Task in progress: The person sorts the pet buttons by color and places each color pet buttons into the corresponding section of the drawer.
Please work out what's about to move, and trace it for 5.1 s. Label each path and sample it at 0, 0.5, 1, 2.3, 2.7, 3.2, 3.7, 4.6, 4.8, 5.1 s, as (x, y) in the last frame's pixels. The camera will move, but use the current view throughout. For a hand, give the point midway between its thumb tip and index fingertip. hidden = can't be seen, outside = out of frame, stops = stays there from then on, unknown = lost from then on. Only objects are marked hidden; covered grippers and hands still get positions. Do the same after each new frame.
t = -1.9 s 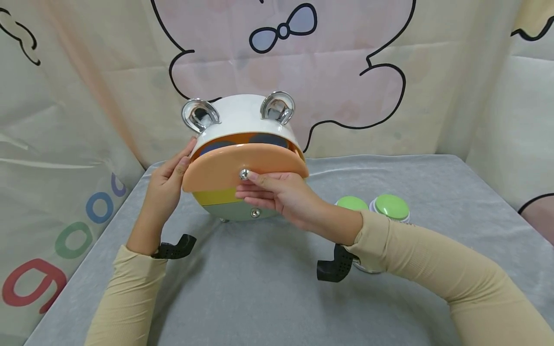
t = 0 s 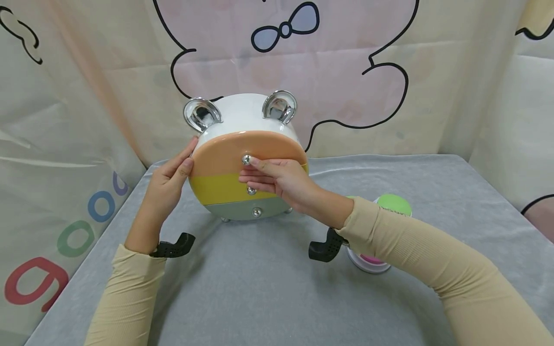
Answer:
yellow drawer: (241, 188) (241, 188) (249, 185) (250, 191) (250, 195) (251, 198) (251, 201) (251, 210) stops
right hand: (250, 164) (255, 202) (254, 194) (253, 205) (254, 212) (255, 217) (255, 223) (255, 240) (254, 244) (254, 247)

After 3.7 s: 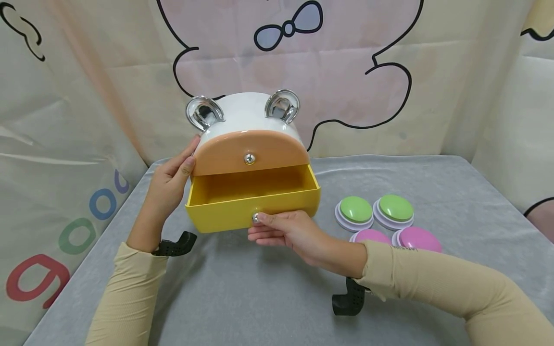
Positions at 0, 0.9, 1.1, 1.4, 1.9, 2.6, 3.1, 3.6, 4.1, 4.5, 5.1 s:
yellow drawer: (253, 201) (254, 209) (254, 211) (253, 214) (254, 215) (254, 219) stops
right hand: (257, 223) (257, 240) (256, 244) (256, 247) (254, 253) (255, 259) (266, 282) (328, 281) (358, 223) (365, 210) (365, 209)

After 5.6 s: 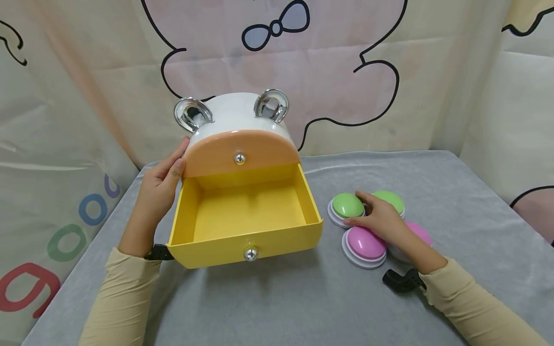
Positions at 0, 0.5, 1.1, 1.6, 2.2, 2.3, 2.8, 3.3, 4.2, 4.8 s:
green pet button: (346, 209) (345, 208) (340, 173) (306, 174) (267, 190) (263, 194) (239, 202) (220, 205) (216, 218) (216, 218)
right hand: (354, 206) (351, 205) (347, 169) (313, 169) (273, 186) (267, 190) (241, 197) (221, 199) (217, 213) (220, 213)

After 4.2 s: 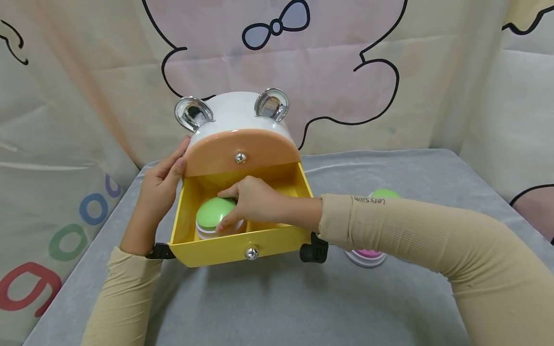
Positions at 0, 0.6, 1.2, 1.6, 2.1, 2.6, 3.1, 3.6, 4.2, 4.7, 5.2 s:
right hand: (218, 212) (220, 212) (242, 201) (302, 172) (354, 174) (382, 179) (397, 188) (402, 195) (395, 202) stops

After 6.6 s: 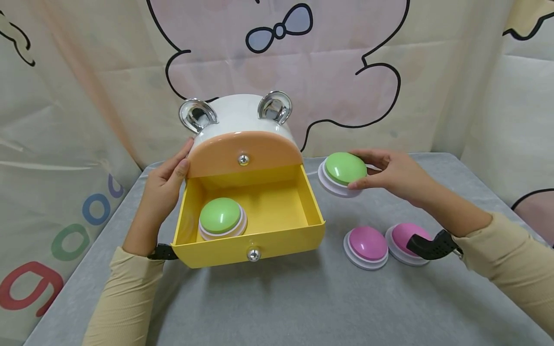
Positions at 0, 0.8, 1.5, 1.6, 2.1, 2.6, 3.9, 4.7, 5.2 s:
green pet button: (343, 173) (323, 172) (304, 176) (302, 177) (291, 181) (280, 189) (268, 208) stops
right hand: (352, 169) (332, 167) (311, 171) (310, 171) (298, 175) (287, 183) (269, 209) (272, 213) (271, 201)

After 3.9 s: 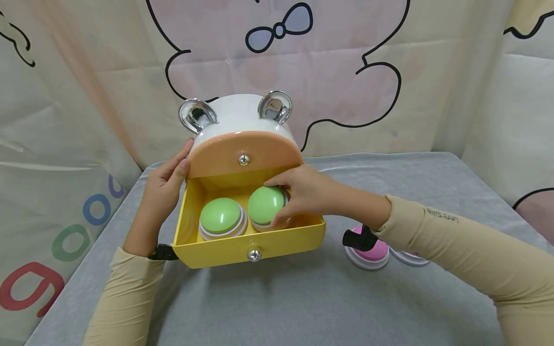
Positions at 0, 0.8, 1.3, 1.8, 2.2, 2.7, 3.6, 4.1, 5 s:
right hand: (270, 209) (272, 213) (271, 201) (273, 253) (274, 283) (269, 279) (257, 263) (254, 262) (256, 252)

